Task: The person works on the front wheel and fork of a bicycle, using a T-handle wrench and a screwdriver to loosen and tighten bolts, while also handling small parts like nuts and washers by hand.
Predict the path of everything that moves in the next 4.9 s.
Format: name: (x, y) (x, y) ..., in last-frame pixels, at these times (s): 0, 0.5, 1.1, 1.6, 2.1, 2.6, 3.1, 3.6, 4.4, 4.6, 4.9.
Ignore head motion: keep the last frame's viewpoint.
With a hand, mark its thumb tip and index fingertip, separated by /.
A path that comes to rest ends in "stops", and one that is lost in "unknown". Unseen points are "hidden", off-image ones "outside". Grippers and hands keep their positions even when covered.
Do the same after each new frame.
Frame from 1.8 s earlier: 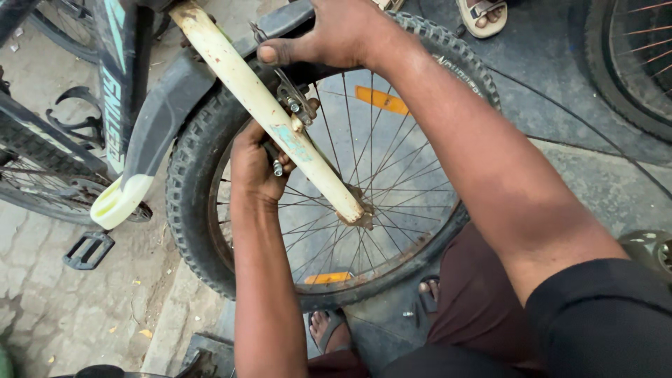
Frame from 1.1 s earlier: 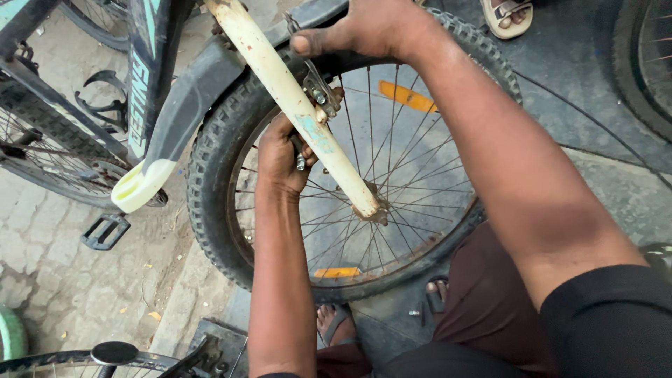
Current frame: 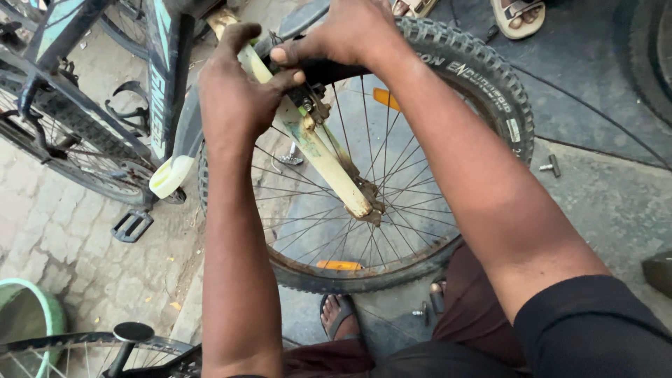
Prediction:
bicycle with knobby front wheel and cream fork: (366, 210) (374, 205) (377, 204) (379, 205) (377, 207) (381, 207) (359, 211) (346, 224) (357, 208) (378, 200) (364, 199)
left hand: (300, 78)/(252, 28) (314, 60)/(279, 30) (316, 58)/(287, 60) (316, 65)/(288, 65) (313, 65)/(287, 65) (317, 65)/(262, 33) (250, 84)/(217, 64) (275, 126)/(250, 121) (368, 117)/(336, 114) (290, 70)/(251, 68) (282, 48)/(268, 59)
right hand: (284, 62)/(323, 15) (311, 22)/outside (332, 74)/(329, 110) (327, 77)/(318, 102) (336, 85)/(317, 90) (350, 93)/(324, 106) (485, 172)/(486, 169) (508, 313)/(523, 308) (502, 335)/(500, 319) (550, 367)/(538, 343) (594, 278)/(585, 283)

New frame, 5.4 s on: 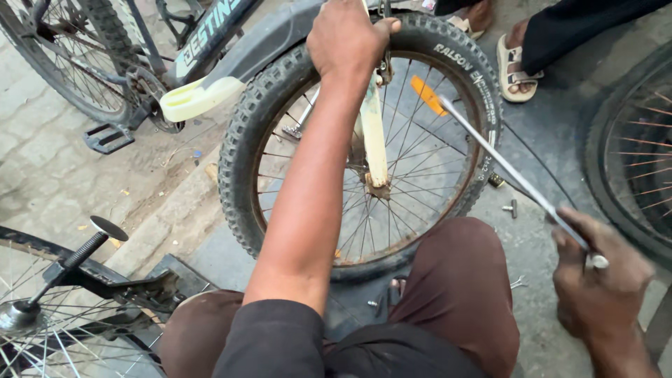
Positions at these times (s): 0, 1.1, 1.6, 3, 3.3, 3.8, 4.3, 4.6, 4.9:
metal T-handle socket wrench: (525, 187) (485, 130) (472, 139) (471, 161) (479, 152) (470, 157) (464, 165) stops
left hand: (396, 24)/(354, 13) (403, 21)/outside (386, 26)/(330, 7) (377, 48)/(388, 61) (376, 48)/(391, 62) (378, 44)/(392, 63) (377, 49)/(392, 64) (372, 47)/(388, 63) (371, 51)/(386, 62)
right hand: (563, 229)/(569, 215) (520, 162)/(521, 148) (540, 182)/(517, 184) (496, 217)/(524, 196) (538, 222)/(587, 193) (505, 232)/(526, 204) (521, 224)/(508, 216) (515, 229)/(509, 214) (513, 233)/(555, 209)

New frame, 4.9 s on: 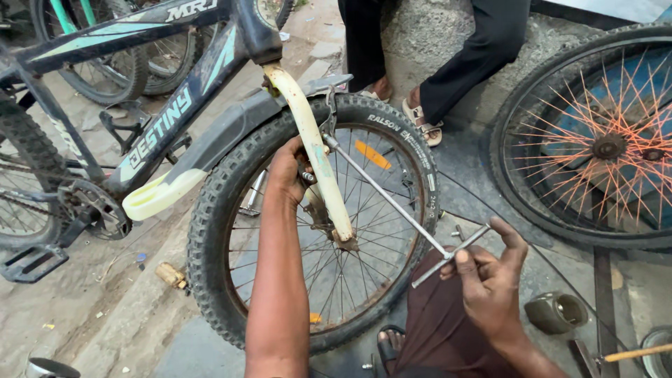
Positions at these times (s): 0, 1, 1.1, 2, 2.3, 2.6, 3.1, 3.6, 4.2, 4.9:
metal T-handle socket wrench: (401, 210) (390, 211) (388, 208) (402, 204) (394, 210) (397, 209) (392, 212) (390, 213) (381, 206) (383, 221)
left hand: (304, 137)/(319, 142) (292, 141)/(305, 149) (288, 142)/(301, 148) (297, 138)/(313, 149) (295, 141)/(312, 150) (297, 143)/(313, 153) (296, 141)/(312, 153) (296, 145)/(311, 157) (207, 140)/(226, 150) unknown
right hand: (459, 254)/(481, 226) (431, 261)/(436, 240) (433, 258)/(436, 237) (448, 268)/(479, 211) (448, 269)/(464, 217) (445, 255)/(455, 226) (455, 271)/(454, 220) (437, 264)/(448, 227) (422, 257)/(427, 233) (412, 263)/(420, 238)

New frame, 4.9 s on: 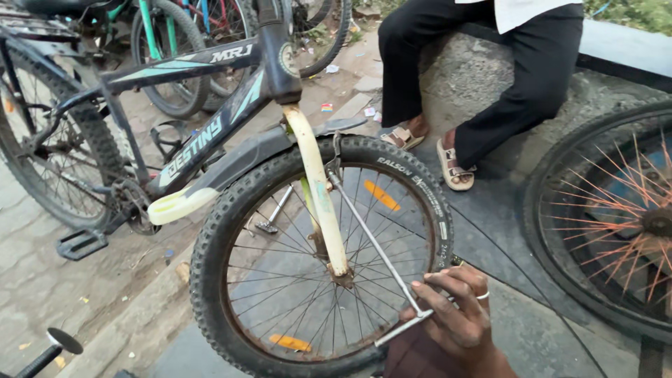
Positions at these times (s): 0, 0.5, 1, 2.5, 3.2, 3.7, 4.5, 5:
metal T-handle socket wrench: (384, 257) (386, 254) (392, 249) (387, 243) (379, 235) (381, 236) (390, 236) (393, 242)
right hand: (406, 306)/(416, 282) (405, 300)/(415, 279) (416, 298)/(424, 276) (407, 276)/(384, 288) (409, 259)/(458, 234) (408, 259)/(456, 228) (428, 293)/(452, 246) (420, 317)/(427, 267)

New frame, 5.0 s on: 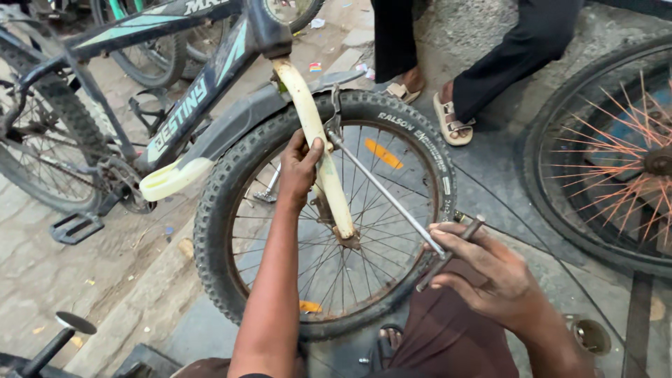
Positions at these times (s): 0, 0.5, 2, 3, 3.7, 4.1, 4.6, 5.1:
metal T-handle socket wrench: (400, 208) (399, 211) (385, 208) (388, 211) (419, 212) (396, 205) stops
left hand: (321, 140)/(322, 134) (325, 135)/(323, 132) (309, 132)/(321, 135) (307, 132)/(319, 133) (345, 153)/(324, 133) stops
right hand: (434, 283)/(439, 232) (424, 286)/(451, 242) (427, 263)/(419, 247) (469, 249)/(440, 266) (446, 255)/(459, 243) (428, 246)/(432, 234) (421, 243)/(421, 238) (426, 242)/(424, 231)

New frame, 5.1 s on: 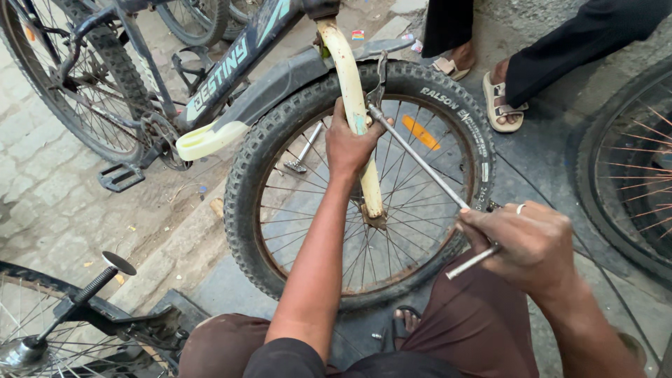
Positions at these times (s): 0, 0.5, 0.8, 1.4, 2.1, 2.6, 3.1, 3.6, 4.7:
metal T-handle socket wrench: (436, 178) (432, 184) (435, 180) (552, 174) (515, 111) (542, 139) (520, 205) (540, 223) (569, 166)
bicycle with knobby front wheel and cream fork: (375, 215) (374, 213) (375, 213) (372, 211) (377, 219) (351, 211) (347, 241) (346, 241) (359, 227)
left hand: (390, 121)/(361, 102) (391, 119)/(363, 102) (388, 118)/(360, 99) (387, 120)/(358, 101) (385, 134)/(350, 118) (328, 104)/(308, 100) (290, 92)/(288, 94) (288, 83)/(289, 56) (339, 51)/(332, 63)
right hand: (463, 226)/(464, 214) (450, 238)/(463, 230) (459, 229)/(481, 227) (608, 208)/(603, 213) (505, 104)/(495, 114) (525, 137)/(524, 163) (502, 199)/(501, 229) (521, 214)/(507, 238) (583, 166)/(564, 183)

